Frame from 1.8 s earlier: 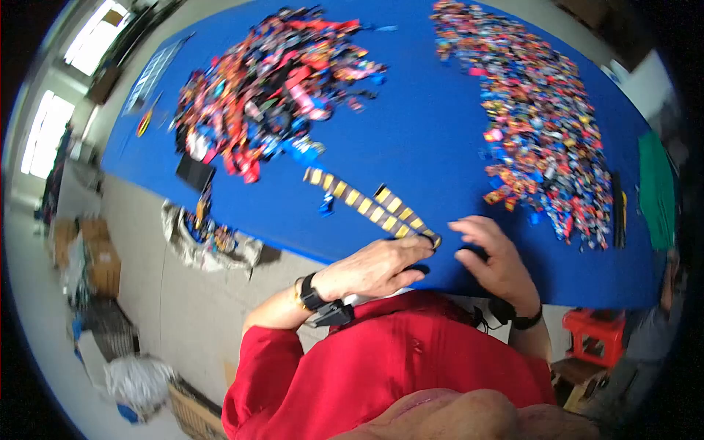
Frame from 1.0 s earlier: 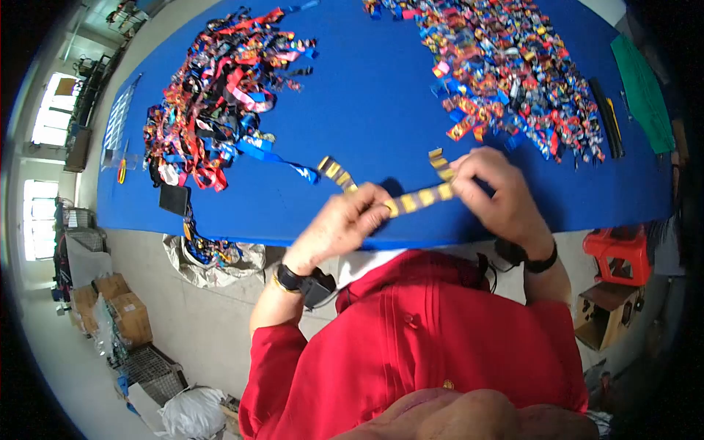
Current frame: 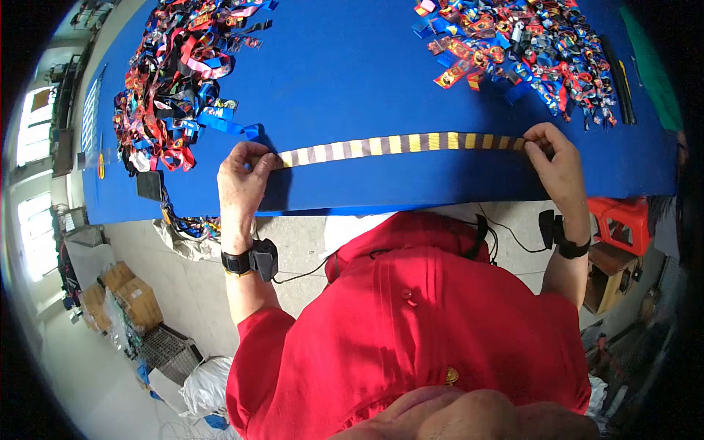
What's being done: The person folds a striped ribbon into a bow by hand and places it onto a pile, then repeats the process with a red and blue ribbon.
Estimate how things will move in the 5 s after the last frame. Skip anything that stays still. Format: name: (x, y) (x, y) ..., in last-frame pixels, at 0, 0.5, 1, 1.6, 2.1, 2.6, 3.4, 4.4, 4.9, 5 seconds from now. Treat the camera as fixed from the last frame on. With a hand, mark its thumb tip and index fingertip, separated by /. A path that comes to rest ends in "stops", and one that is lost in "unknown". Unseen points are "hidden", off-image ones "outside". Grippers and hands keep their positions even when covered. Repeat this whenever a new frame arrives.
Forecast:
yellow and brown striped ribbon: (394, 144) (404, 144) (429, 142) (429, 142) (413, 144) (399, 143) (374, 150) (345, 74) (376, 53) (375, 56)
left hand: (269, 155)/(264, 153) (255, 156)/(255, 154) (285, 167)/(279, 163) (295, 171)/(294, 157) (280, 175)/(275, 160) (316, 170)/(319, 151) (292, 172)/(290, 161) (322, 33)/(325, 37) (346, 23)/(356, 23) (352, 29)/(359, 27)
right hand: (531, 144)/(530, 139) (544, 144)/(545, 131) (533, 146)/(535, 136) (536, 143)/(539, 142) (534, 142)/(537, 138) (472, 141)/(475, 140) (484, 140)/(485, 135) (354, 59)/(353, 48) (376, 30)/(372, 27) (376, 34)/(373, 30)

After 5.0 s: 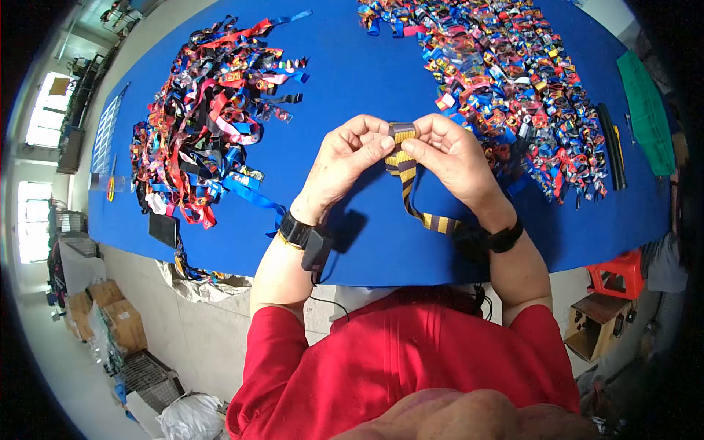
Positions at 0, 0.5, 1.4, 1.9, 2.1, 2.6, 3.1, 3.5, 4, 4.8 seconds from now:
yellow and brown striped ribbon: (404, 165) (407, 176) (388, 163) (391, 156) (389, 153) (387, 147) (379, 154) (368, 165) (391, 162) (396, 159)
left hand: (387, 138)/(392, 133) (394, 153)/(399, 150) (360, 125)/(364, 127) (348, 116)/(358, 121) (340, 114)/(350, 119) (334, 110)/(359, 118) (334, 117)/(357, 129) (351, 133)/(375, 131) (385, 142)/(394, 155) (381, 137)/(392, 145)
right hand: (407, 144)/(404, 138) (406, 151)/(408, 141) (395, 175)/(387, 155) (399, 171)/(392, 144) (399, 178)/(391, 143) (401, 181)/(392, 140) (408, 156)/(407, 141) (417, 148)/(413, 141) (418, 146)/(415, 132) (426, 133)/(423, 125)

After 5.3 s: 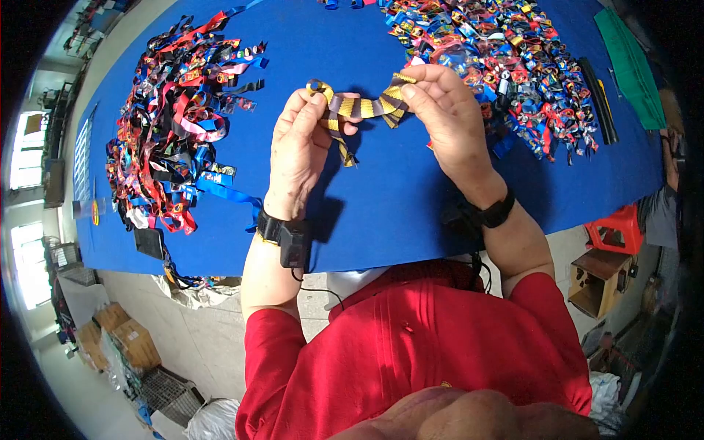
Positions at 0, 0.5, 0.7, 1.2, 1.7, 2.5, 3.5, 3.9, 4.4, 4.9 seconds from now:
yellow and brown striped ribbon: (359, 108) (356, 111) (357, 111) (362, 125) (377, 136) (359, 112) (369, 130) (358, 121) (360, 123) (372, 136)
left hand: (317, 94)/(329, 98) (311, 92)/(325, 95) (311, 93)/(325, 95) (325, 103)/(338, 105) (366, 130)/(377, 130) (321, 100)/(335, 98) (335, 104)/(346, 106) (342, 109)/(341, 107) (360, 126)/(361, 113) (364, 129)/(363, 124)
right hand: (409, 90)/(406, 76) (407, 91)/(404, 77) (407, 89)/(406, 73) (401, 96)/(405, 74) (388, 108)/(391, 86) (400, 94)/(396, 96) (387, 107)/(379, 103) (375, 119)/(366, 119) (375, 120)/(371, 106) (383, 106)/(382, 109)

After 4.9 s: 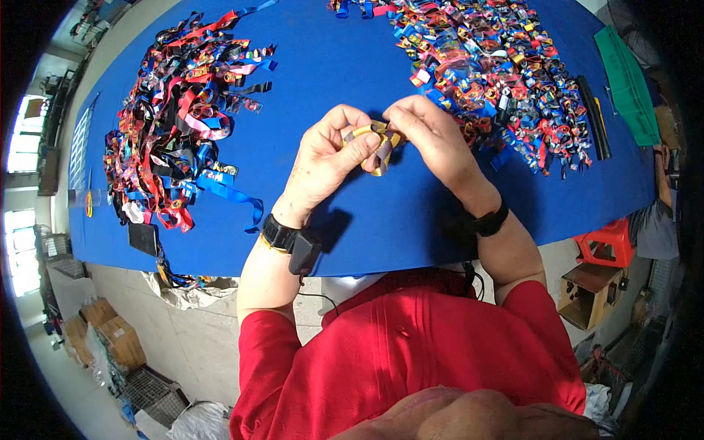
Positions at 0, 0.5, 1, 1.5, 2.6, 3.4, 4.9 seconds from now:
yellow and brown striped ribbon: (380, 143) (378, 141) (363, 133) (365, 134) (368, 145) (381, 141) (378, 135)
left hand: (374, 136)/(372, 131) (370, 129)/(364, 126) (351, 124)/(344, 121) (369, 138)/(348, 135) (368, 156)/(343, 148) (375, 150)/(353, 148) (371, 143)/(351, 142)
right hand: (391, 115)/(389, 118) (386, 126)/(389, 123) (379, 148)/(384, 136) (383, 146)/(386, 134) (380, 149)/(377, 134) (387, 149)/(379, 131) (377, 148)/(374, 132)

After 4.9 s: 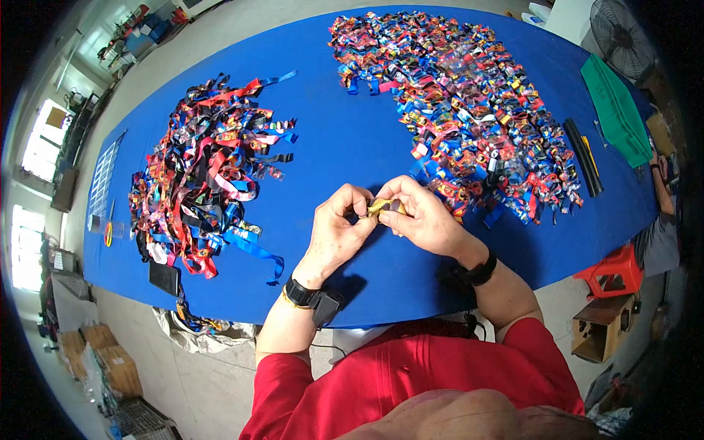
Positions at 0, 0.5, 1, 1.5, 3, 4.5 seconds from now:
yellow and brown striped ribbon: (382, 206) (388, 214) (386, 214) (399, 204) (384, 208) (387, 218)
left hand: (377, 212)/(360, 211) (375, 221)/(368, 219) (376, 222)/(371, 219) (380, 226)/(377, 224) (381, 207)/(384, 195) (383, 216)/(387, 214)
right hand: (381, 216)/(379, 203) (394, 191)/(384, 206) (391, 203)/(390, 208) (410, 179)/(411, 182) (394, 191)/(393, 191) (400, 208)/(396, 202)

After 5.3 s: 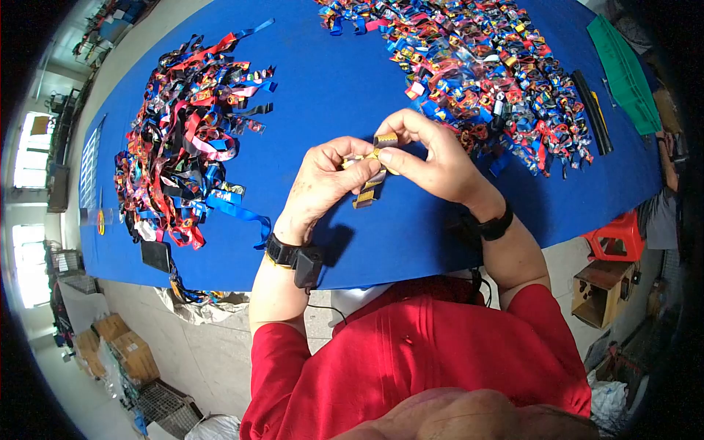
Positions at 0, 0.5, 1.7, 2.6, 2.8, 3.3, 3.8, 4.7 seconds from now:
yellow and brown striped ribbon: (375, 161) (375, 140) (377, 139) (367, 138) (366, 139) (374, 149) (375, 149) (367, 141)
left hand: (377, 161)/(379, 155) (359, 144)/(357, 147) (360, 138)/(378, 140) (350, 135)/(359, 129) (344, 130)/(357, 123) (370, 150)/(372, 139) (369, 151)/(372, 144) (360, 143)/(359, 131)
right hand: (381, 153)/(384, 140) (392, 127)/(394, 126) (397, 121)/(397, 121) (383, 136)/(381, 137) (383, 139)/(381, 141) (387, 133)/(388, 148) (387, 133)/(389, 147) (376, 147)/(378, 144)

